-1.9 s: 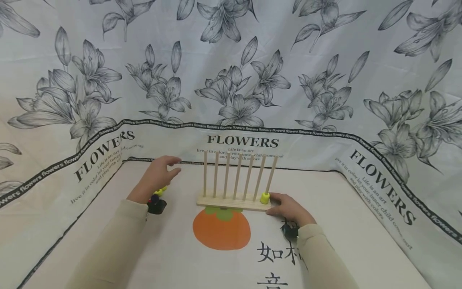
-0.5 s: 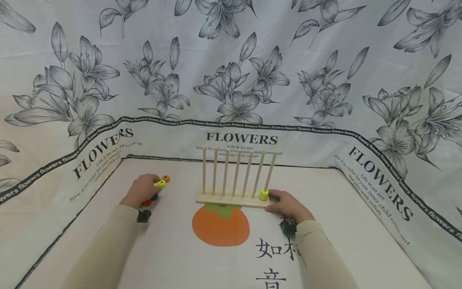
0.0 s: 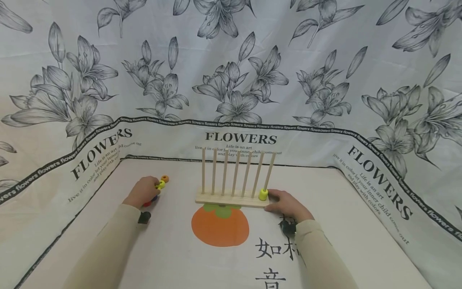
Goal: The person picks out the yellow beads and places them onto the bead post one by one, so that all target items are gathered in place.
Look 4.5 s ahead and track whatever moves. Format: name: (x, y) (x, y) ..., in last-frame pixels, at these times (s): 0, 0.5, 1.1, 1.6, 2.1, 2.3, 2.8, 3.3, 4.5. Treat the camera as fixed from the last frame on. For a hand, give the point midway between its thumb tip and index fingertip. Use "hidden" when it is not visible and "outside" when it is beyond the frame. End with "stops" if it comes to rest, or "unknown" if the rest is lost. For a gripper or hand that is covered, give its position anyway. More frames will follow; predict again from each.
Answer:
yellow bead: (158, 188) (160, 188) (161, 186) (165, 181) (171, 172) (173, 169) (181, 163) (188, 156) (214, 147)
left hand: (167, 189) (167, 189) (167, 187) (175, 181) (182, 172) (185, 170) (193, 164) (199, 157) (225, 148)

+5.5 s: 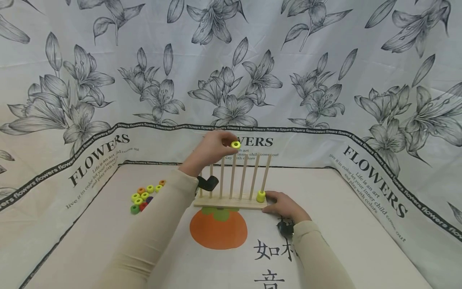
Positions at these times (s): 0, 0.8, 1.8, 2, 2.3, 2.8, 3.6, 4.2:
yellow bead: (235, 144) (254, 146) (266, 150) (268, 150) (270, 150) (271, 151) (262, 190) (262, 190)
left hand: (246, 146) (263, 147) (275, 151) (276, 151) (278, 151) (279, 152) (278, 153) (274, 150)

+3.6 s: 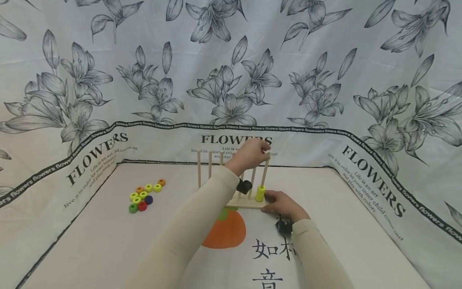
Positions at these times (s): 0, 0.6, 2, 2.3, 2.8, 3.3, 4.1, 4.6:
left hand: (277, 153) (273, 149) (219, 142) (208, 147) (192, 157) (176, 169) (157, 187) (150, 196)

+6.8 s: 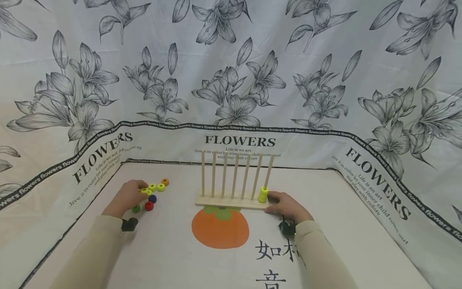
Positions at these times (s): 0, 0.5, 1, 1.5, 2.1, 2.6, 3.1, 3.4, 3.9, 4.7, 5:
yellow bead: (144, 190) (152, 183) (163, 176) (175, 170) (193, 165) (205, 159) (217, 157) (226, 154) (238, 152) (257, 150) (262, 150)
left hand: (157, 192) (163, 184) (174, 177) (186, 171) (203, 165) (215, 159) (227, 157) (235, 155) (248, 154) (265, 151) (271, 152)

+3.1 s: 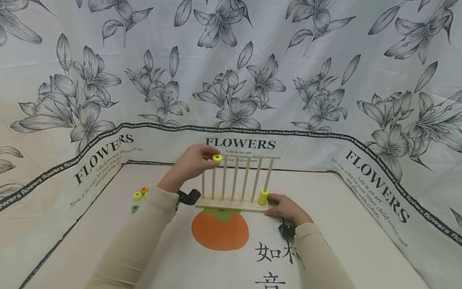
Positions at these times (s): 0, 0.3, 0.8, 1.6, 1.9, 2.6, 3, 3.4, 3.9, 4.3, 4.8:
yellow bead: (217, 158) (226, 156) (239, 154) (257, 151) (262, 152) (271, 153) (273, 153) (273, 155) (265, 188) stops
left hand: (227, 159) (235, 156) (248, 155) (265, 153) (271, 153) (280, 154) (281, 153) (282, 154) (281, 155) (278, 153) (261, 148)

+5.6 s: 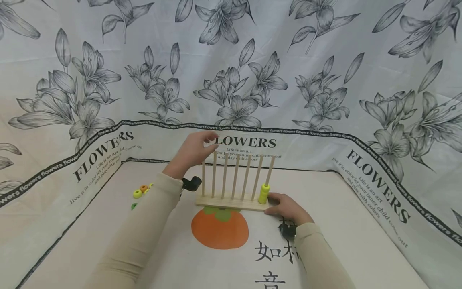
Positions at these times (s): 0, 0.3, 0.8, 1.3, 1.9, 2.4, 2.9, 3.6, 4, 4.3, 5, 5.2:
yellow bead: hidden hidden hidden hidden hidden hidden (163, 186) (165, 186) (167, 187) (168, 187) (173, 178) (175, 175)
left hand: (226, 141) (213, 145) (199, 156) (190, 164) (180, 176) (176, 182) (173, 185) (172, 187) (174, 188) (178, 188) (183, 179) (184, 175)

